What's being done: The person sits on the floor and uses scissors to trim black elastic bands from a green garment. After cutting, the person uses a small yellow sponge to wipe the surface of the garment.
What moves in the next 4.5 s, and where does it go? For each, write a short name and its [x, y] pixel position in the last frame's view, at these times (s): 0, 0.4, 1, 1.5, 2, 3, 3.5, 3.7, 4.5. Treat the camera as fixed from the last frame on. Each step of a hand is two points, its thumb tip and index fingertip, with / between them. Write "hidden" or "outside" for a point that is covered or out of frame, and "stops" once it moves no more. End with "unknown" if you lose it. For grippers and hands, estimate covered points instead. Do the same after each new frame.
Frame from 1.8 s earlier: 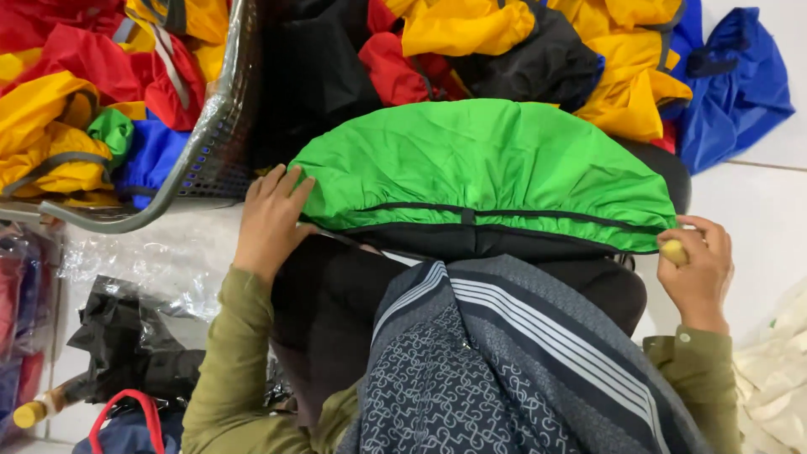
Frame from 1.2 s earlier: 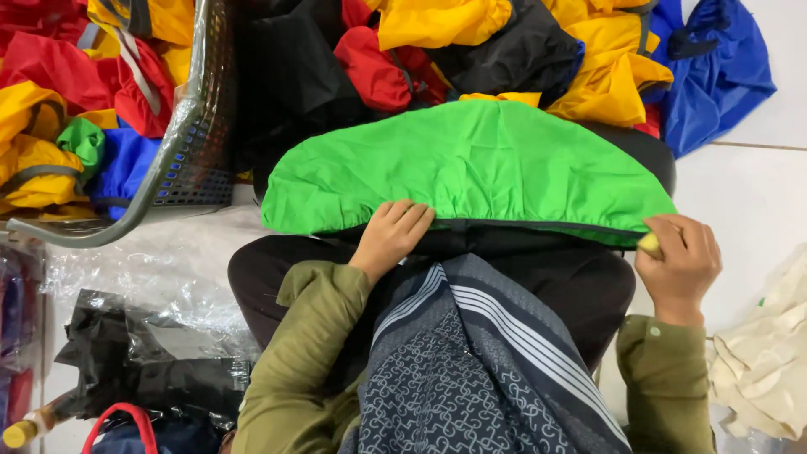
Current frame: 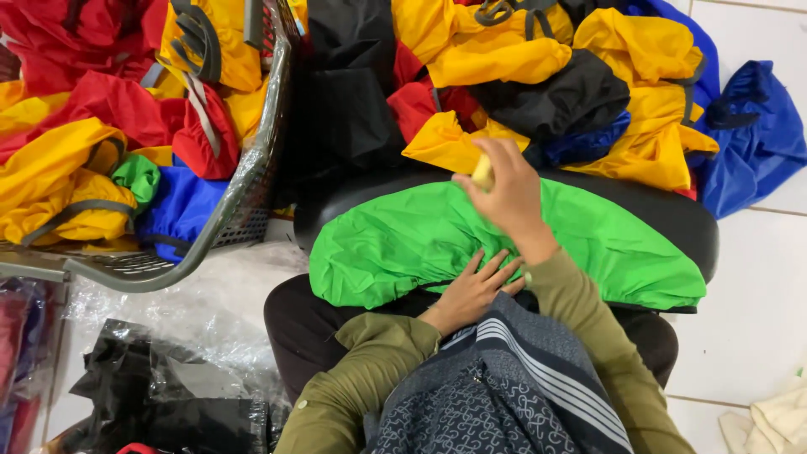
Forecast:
green fabric cover with black elastic: [485, 246] [497, 240] [507, 236] [505, 237] [502, 241] [495, 240] [499, 245] [494, 241] [495, 240]
small yellow sponge: [483, 170] [685, 234] [595, 222] [559, 229] [574, 256] [449, 251] [443, 188] [422, 195] [481, 217]
left hand: [516, 297]/[528, 279] [504, 288]/[527, 275] [514, 292]/[517, 259] [499, 272]/[485, 232] [517, 301]/[533, 274] [460, 277]/[414, 234] [467, 280]/[419, 232] [465, 275]/[412, 235] [387, 260]/[336, 230]
right hand: [461, 181]/[469, 145] [663, 229]/[681, 222] [592, 219]/[604, 203] [548, 228]/[565, 213] [574, 251]/[593, 236] [455, 252]/[451, 233] [438, 189]/[440, 178] [420, 195]/[425, 177] [480, 215]/[481, 196]

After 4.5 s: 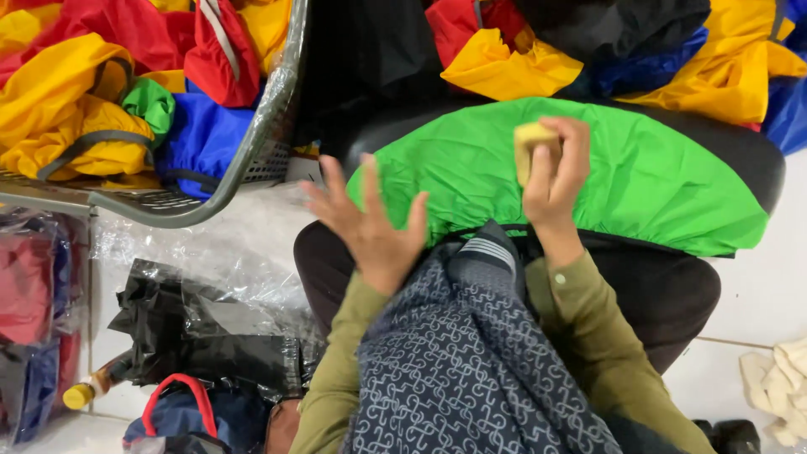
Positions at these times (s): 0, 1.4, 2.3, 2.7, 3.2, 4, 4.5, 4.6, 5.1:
green fabric cover with black elastic: [549, 174] [589, 169] [589, 184] [599, 179] [555, 172] [552, 175] [549, 175] [547, 175] [525, 174]
small yellow sponge: [533, 149] hidden [721, 281] [737, 249] [674, 219] [718, 139] [707, 195] stops
left hand: [427, 197]/[374, 164] [531, 225]/[523, 184] [557, 243]/[566, 199] [575, 273]/[594, 254] [583, 262]/[608, 232] [562, 262]/[597, 228] [572, 258]/[596, 223] [573, 260]/[594, 221] [565, 254]/[567, 231]
right hand: [534, 147]/[535, 125] [458, 123]/[459, 117] [729, 248]/[758, 255] [702, 233]/[755, 226] [663, 211]/[686, 187] [743, 110]/[742, 115] [639, 214]/[675, 198] [616, 216]/[663, 193] [553, 204]/[572, 166]

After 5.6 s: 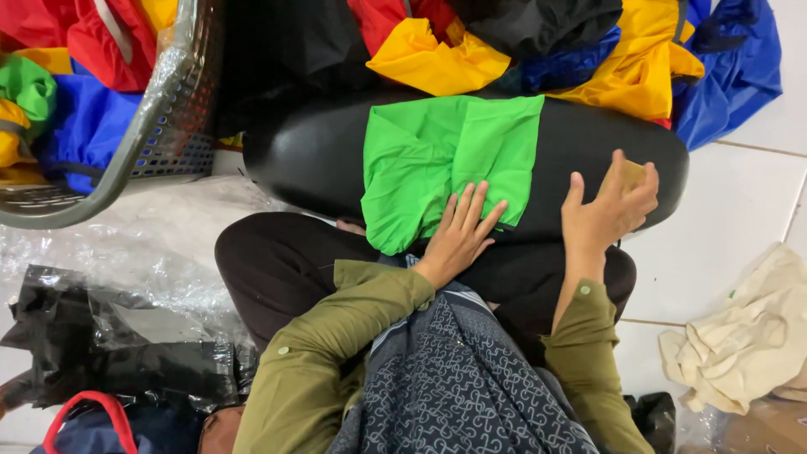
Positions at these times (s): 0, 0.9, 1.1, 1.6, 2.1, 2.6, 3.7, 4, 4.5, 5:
green fabric cover with black elastic: [449, 166] [452, 168] [452, 171] [445, 168] [417, 178] [415, 168] [413, 171] [410, 168] [440, 163] [446, 211]
small yellow sponge: [623, 179] [550, 152] [581, 161] [582, 166] [582, 166] [582, 166] [381, 116] [480, 155] [480, 207] [483, 203]
left hand: [496, 240]/[506, 204] [501, 229]/[498, 194] [495, 227]/[496, 194] [443, 181]/[455, 170] [391, 176]/[361, 126] [450, 208]/[425, 166] [437, 223]/[381, 176] [425, 202]/[357, 158] [428, 202]/[404, 155] [421, 218]/[430, 200]
right hand: [579, 177]/[605, 160] [541, 151]/[554, 141] [564, 171]/[592, 160] [469, 226]/[491, 195] [434, 227]/[440, 198] [531, 172]/[542, 148] [385, 105]/[393, 102] [489, 116]/[497, 119] [464, 190]/[472, 166] [477, 225]/[477, 215]

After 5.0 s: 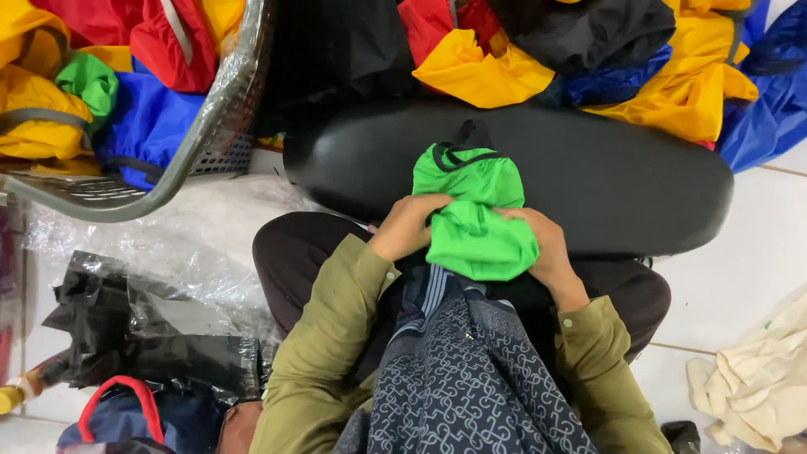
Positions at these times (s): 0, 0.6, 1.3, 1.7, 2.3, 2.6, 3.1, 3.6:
green fabric cover with black elastic: [477, 214] [462, 168] [467, 163] [481, 173] [483, 172] [479, 171] [473, 168] [477, 176]
small yellow sponge: [519, 209] [519, 205] [455, 149] [558, 177] [600, 195] [479, 160] [498, 115] [571, 188]
left hand: [451, 220]/[461, 203] [476, 174]/[474, 136] [466, 167]/[460, 124] [469, 179]/[456, 117] [484, 184]/[508, 178] [481, 199]/[491, 193] [481, 199]/[497, 181] [484, 205]/[493, 198]
right hand: [507, 231]/[508, 220] [533, 170]/[528, 174] [465, 121]/[473, 126] [578, 158]/[575, 153] [611, 192]/[623, 174] [485, 156]/[492, 145] [500, 115]/[506, 114] [490, 226]/[494, 165]

